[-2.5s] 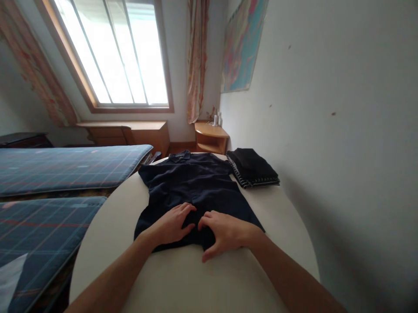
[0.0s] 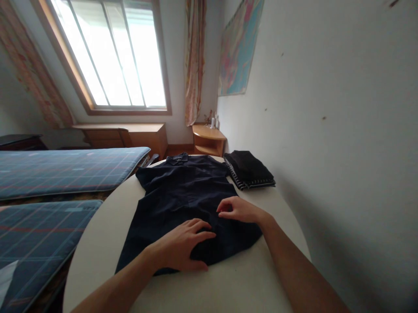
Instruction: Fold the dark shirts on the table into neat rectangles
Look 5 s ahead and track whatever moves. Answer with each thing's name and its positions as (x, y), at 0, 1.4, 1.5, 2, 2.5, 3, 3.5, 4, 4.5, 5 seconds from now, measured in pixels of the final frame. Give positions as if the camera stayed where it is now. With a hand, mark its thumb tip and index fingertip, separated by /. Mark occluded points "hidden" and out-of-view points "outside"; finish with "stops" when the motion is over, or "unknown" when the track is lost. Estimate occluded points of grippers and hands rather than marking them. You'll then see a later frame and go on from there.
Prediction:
dark navy short-sleeved shirt: (188, 200) (186, 211) (185, 210) (189, 209) (185, 203) (185, 201) (185, 200) (182, 204) stops
left hand: (205, 271)/(218, 234) (139, 186)/(131, 181) (136, 187)/(133, 181) (163, 191)/(155, 185) (163, 190)/(157, 180) (191, 204)/(184, 191) (193, 211)/(190, 198) (176, 204)/(177, 195) (172, 202)/(175, 194) (180, 214)/(182, 199)
right hand: (220, 217)/(218, 214) (233, 201)/(236, 202) (234, 197)/(237, 198) (236, 198)/(235, 190) (228, 195)/(222, 185) (227, 189)/(229, 192) (220, 199)/(220, 195) (199, 266)/(200, 246) (193, 278)/(190, 270) (187, 259)/(184, 254)

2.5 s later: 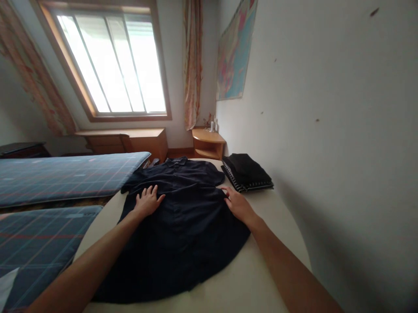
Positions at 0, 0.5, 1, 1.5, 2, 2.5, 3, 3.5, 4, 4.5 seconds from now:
dark navy short-sleeved shirt: (184, 207) (184, 205) (183, 204) (180, 208) (176, 208) (178, 209) (179, 213) (180, 220) stops
left hand: (162, 194)/(156, 185) (189, 208)/(183, 195) (192, 215)/(189, 202) (174, 208)/(176, 199) (171, 207)/(174, 198) (179, 218)/(180, 203) (182, 215)/(185, 200) (187, 240)/(191, 220) (188, 204)/(186, 192) (186, 204)/(185, 192)
right hand: (226, 199)/(220, 188) (225, 192)/(227, 195) (218, 202)/(218, 199) (196, 270)/(198, 251) (190, 283)/(187, 275) (184, 264)/(181, 259) (211, 236)/(207, 216) (211, 231)/(215, 228) (223, 196)/(224, 192) (220, 184)/(219, 176)

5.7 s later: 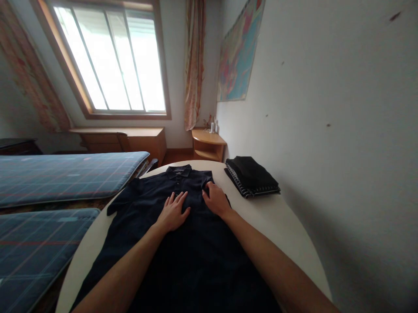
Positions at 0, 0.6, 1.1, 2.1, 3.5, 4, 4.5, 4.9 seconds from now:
dark navy short-sleeved shirt: (182, 226) (182, 225) (179, 220) (182, 217) (184, 223) (184, 221) (181, 221) (180, 221)
left hand: (189, 208)/(187, 193) (190, 208)/(190, 195) (191, 210)/(194, 194) (193, 209)/(194, 192) (202, 196)/(203, 187) (206, 195)/(208, 194) (199, 188)/(201, 183) (200, 193)/(204, 191)
right hand: (204, 190)/(204, 188) (193, 196)/(196, 190) (213, 173)/(212, 174) (209, 180)/(212, 175) (223, 190)/(226, 190) (224, 186)/(225, 186) (202, 197)/(201, 191) (207, 216)/(209, 206)

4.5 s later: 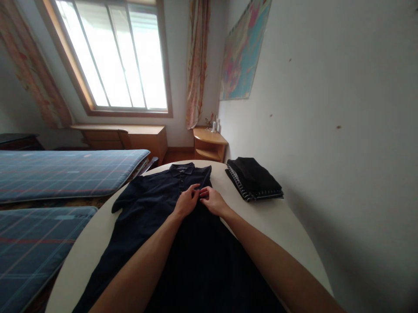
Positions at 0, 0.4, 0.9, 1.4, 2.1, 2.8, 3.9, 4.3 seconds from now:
dark navy short-sleeved shirt: (179, 224) (178, 225) (173, 228) (172, 230) (179, 222) (173, 217) (172, 224) (177, 230)
left hand: (198, 190)/(201, 185) (200, 195)/(204, 193) (191, 193)/(194, 193) (191, 197)/(193, 196) (198, 189)/(197, 187) (185, 185)/(183, 182) (192, 195)/(190, 186) (196, 199)/(196, 193)
right hand: (202, 200)/(200, 193) (206, 220)/(208, 210) (204, 310)/(190, 241) outside/(178, 289) (214, 237)/(211, 234) (240, 269)/(224, 246) outside/(201, 281) outside

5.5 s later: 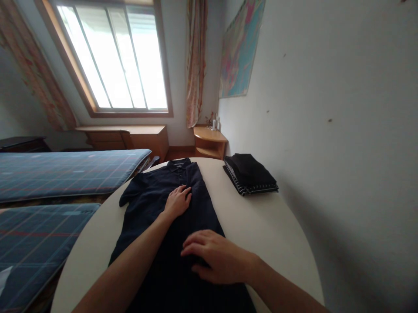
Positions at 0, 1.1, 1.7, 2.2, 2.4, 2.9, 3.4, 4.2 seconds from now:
dark navy short-sleeved shirt: (172, 223) (192, 219) stops
left hand: (190, 194)/(191, 188) (210, 197)/(211, 187) (178, 189)/(174, 181) (156, 189)/(155, 186) (157, 189)/(156, 185) (155, 184)/(154, 180) (152, 193)/(147, 189) (158, 190)/(161, 179)
right hand: (195, 274)/(183, 256) (212, 185)/(218, 181) (207, 189)/(213, 182) (211, 187)/(217, 182) (210, 186)/(215, 182) (206, 188)/(208, 184) (168, 229)/(168, 210) outside

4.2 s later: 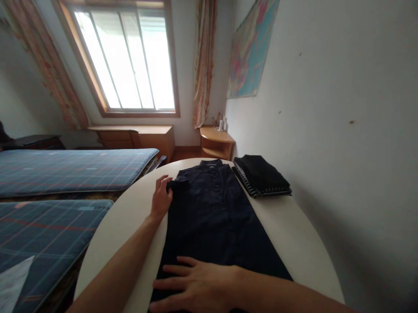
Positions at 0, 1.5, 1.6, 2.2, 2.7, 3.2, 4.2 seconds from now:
dark navy short-sleeved shirt: (208, 223) (205, 220) (204, 219) (207, 213) (207, 214) stops
left hand: (170, 189)/(173, 179) (180, 195)/(181, 197) (181, 195)/(181, 196) (181, 199)/(183, 193) (173, 196)/(172, 197) (171, 196)/(170, 198) (195, 191)/(194, 193)
right hand: outside/(151, 310) (201, 185)/(201, 185) (198, 183)/(199, 184) (178, 178)/(180, 174) (175, 177)/(180, 174) (186, 178)/(187, 174) (196, 175)/(190, 168)

